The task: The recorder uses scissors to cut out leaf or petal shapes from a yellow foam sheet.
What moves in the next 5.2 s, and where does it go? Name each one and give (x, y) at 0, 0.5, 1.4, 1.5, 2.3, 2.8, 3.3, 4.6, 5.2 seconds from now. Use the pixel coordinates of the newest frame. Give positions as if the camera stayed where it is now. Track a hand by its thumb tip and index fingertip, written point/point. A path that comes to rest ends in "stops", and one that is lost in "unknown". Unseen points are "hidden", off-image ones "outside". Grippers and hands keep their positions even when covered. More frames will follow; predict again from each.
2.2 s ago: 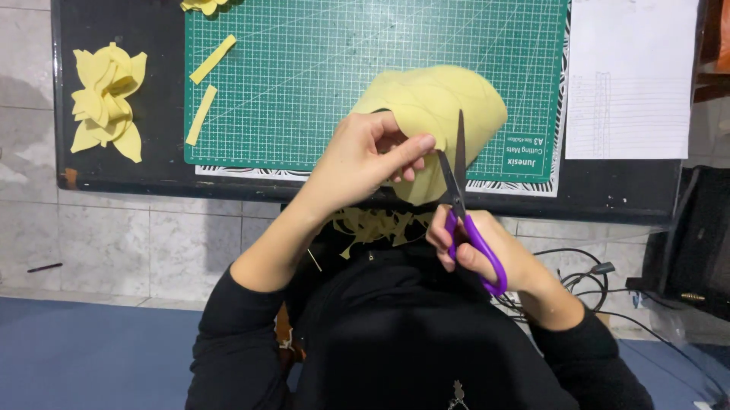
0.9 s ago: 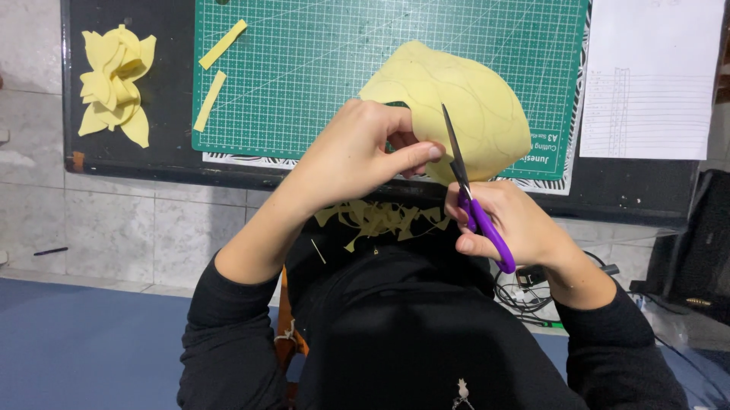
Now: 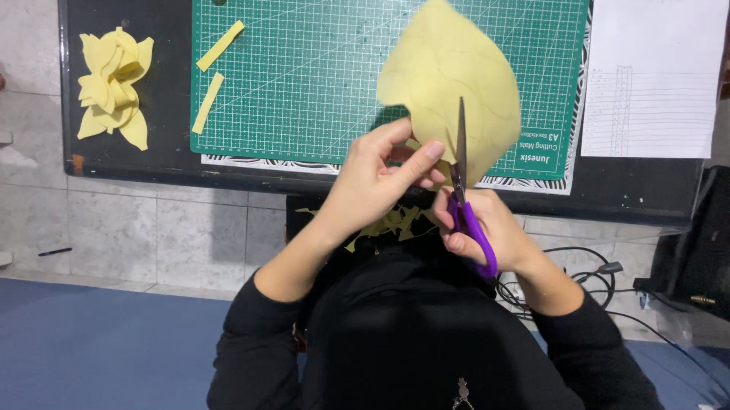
purple-handled scissors: (460, 191) (457, 194) (455, 192) (455, 190) (459, 194) (465, 196) (469, 195) (472, 193) (480, 193)
yellow foam sheet: (452, 97) (457, 103) (443, 97) (443, 96) (442, 96) (455, 98) (459, 100) (468, 107) (477, 109)
left hand: (437, 148)/(443, 145) (442, 155)/(446, 151) (436, 154)/(410, 93) (434, 154)/(410, 95) (433, 154)/(418, 102) (446, 166)/(437, 102) (449, 163)/(435, 88) (451, 158)/(440, 78) (454, 166)/(452, 76)
right hand: (442, 247)/(451, 233) (447, 251)/(432, 234) (440, 249)/(431, 231) (442, 250)/(429, 230) (441, 248)/(452, 241) (456, 248)/(455, 237) (452, 249)/(465, 244) (459, 251)/(471, 241) (473, 256)/(484, 238)

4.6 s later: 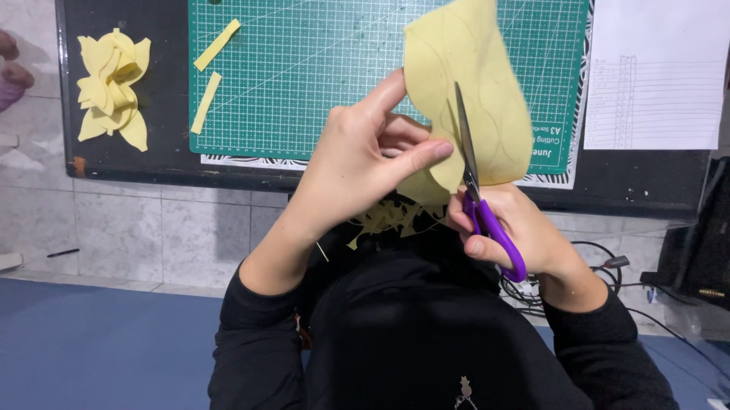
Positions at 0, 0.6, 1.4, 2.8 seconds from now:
purple-handled scissors: (473, 189) (481, 189) (491, 182) (520, 172)
yellow foam sheet: (468, 100) (477, 102) (500, 99) (548, 93)
left hand: (451, 153)/(439, 72) (454, 161)/(451, 69) (464, 160)/(465, 66) (481, 148)/(520, 46)
right hand: (460, 248)/(473, 237) (474, 253)/(486, 235) (487, 250)/(490, 223) (506, 242)/(530, 222)

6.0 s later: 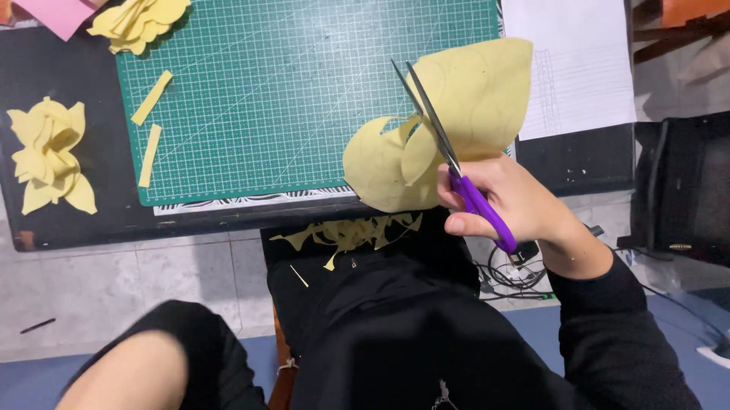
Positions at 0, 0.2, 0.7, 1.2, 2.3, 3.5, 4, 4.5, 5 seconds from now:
purple-handled scissors: (454, 167) (446, 174) (432, 181) (429, 209) (448, 204) (448, 205) (447, 204) (450, 200) (453, 201)
yellow foam sheet: (454, 123) (446, 127) (441, 126) (444, 130) (460, 134) (460, 143) (462, 145) (462, 140) (469, 141)
left hand: (44, 282)/(27, 241) (302, 182)/(300, 151) (405, 138)/(405, 135) (401, 136)/(401, 131) (430, 163)/(428, 163) (431, 161)/(434, 159) (431, 154)/(431, 151) (435, 151)/(442, 151) (434, 154)/(443, 156)
right hand: (437, 230)/(464, 214) (431, 235)/(457, 217) (409, 232)/(433, 218) (412, 257)/(424, 250) (421, 248)/(434, 242) (417, 244)/(431, 242) (418, 245)/(435, 245) (440, 248)/(429, 236) (446, 248)/(431, 238)

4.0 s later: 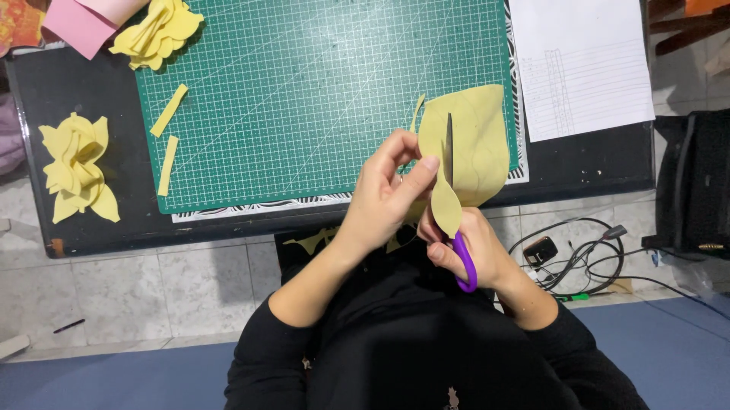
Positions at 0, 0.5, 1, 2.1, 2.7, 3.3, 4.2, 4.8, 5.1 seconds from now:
purple-handled scissors: (452, 207) (455, 204) (457, 204) (462, 198) (467, 195) (468, 195) (469, 197) (473, 197) (475, 197)
yellow foam sheet: (465, 148) (464, 143) (472, 143) (482, 146) (487, 149) (485, 150) (489, 157) (494, 164) (496, 165)
left hand: (433, 158)/(434, 155) (437, 155)/(445, 155) (437, 158)/(446, 159) (438, 160)/(451, 159) (447, 164)/(459, 163) (447, 165)/(457, 168) (447, 164)/(447, 183) (455, 166)/(453, 188) (455, 164)/(451, 187)
right hand: (422, 249)/(440, 248) (444, 252)/(434, 240) (450, 253)/(436, 241) (457, 251)/(438, 239) (464, 257)/(444, 238) (456, 252)/(458, 247) (461, 256)/(463, 248) (470, 263)/(461, 246) (470, 257)/(471, 252)

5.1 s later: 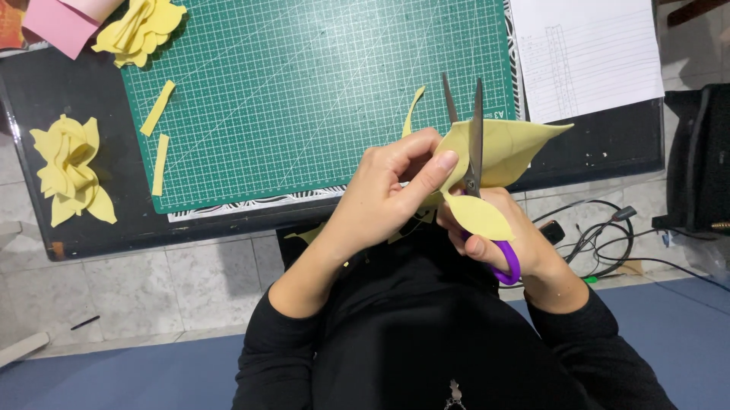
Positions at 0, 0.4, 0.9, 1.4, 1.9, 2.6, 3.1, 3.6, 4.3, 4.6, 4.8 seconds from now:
purple-handled scissors: (473, 187) (475, 187) (475, 188) (478, 189) (479, 191) (480, 189) (477, 182) (472, 165) (472, 113) (470, 101) (474, 115)
yellow foam sheet: (493, 153) (494, 155) (494, 159) (494, 162) (494, 168) (496, 166) (497, 159) (495, 147) (458, 159) (436, 158) (436, 158)
yellow double-petal foam cutout: hidden hidden hidden hidden hidden hidden hidden hidden hidden (417, 102) (312, 74)
left hand: (449, 153)/(447, 177) (450, 152)/(448, 176) (454, 155)/(453, 181) (454, 155)/(449, 183) (456, 161)/(448, 190) (456, 162)/(445, 194) (461, 157)/(453, 191) (459, 143)/(454, 178) (457, 100)/(455, 134) (404, 69)/(418, 87) (312, 47)/(330, 51)
right hand: (468, 249)/(472, 244) (459, 249)/(471, 249) (463, 254)/(462, 244) (463, 248)/(476, 238) (470, 258)/(462, 228) (464, 250)/(468, 228) (457, 243)/(468, 242) (436, 220)/(459, 226) (430, 165)/(453, 201) (436, 150)/(440, 154) (438, 160)/(444, 155)

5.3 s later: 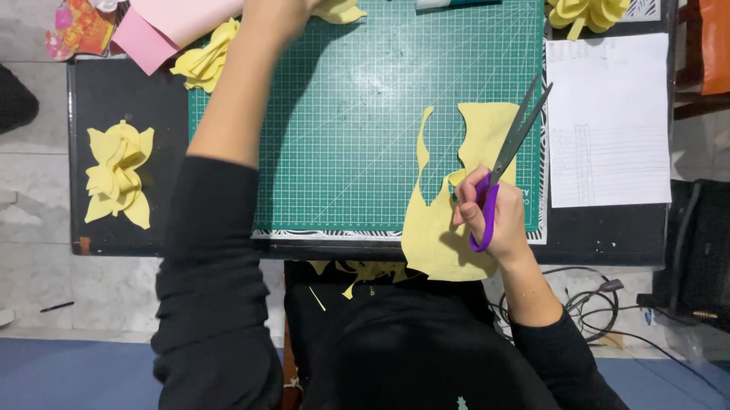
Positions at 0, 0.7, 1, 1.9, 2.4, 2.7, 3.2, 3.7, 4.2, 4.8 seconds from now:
purple-handled scissors: (497, 173) (569, 190) (612, 218) (551, 204) (537, 186) (530, 179) (482, 244) (482, 233) (482, 227) (480, 225)
yellow foam sheet: (454, 203) (454, 203) (467, 203) (469, 169) (450, 145) (450, 137) (452, 138) (457, 152) stops
left hand: outside (468, 113)/(487, 83) (496, 151)/(522, 144) (443, 182)/(444, 161) (458, 195)/(450, 172) (467, 206)/(454, 176) (475, 194)/(453, 167) (479, 199)/(459, 174) stops
right hand: (460, 207)/(463, 206) (537, 231)/(512, 208) (589, 248)/(548, 235) (514, 247)/(498, 240) (486, 209)/(489, 211) (483, 207)/(486, 208) (462, 300)/(463, 272) (454, 289)/(463, 261) (454, 284)/(470, 267) (453, 282)/(469, 271)

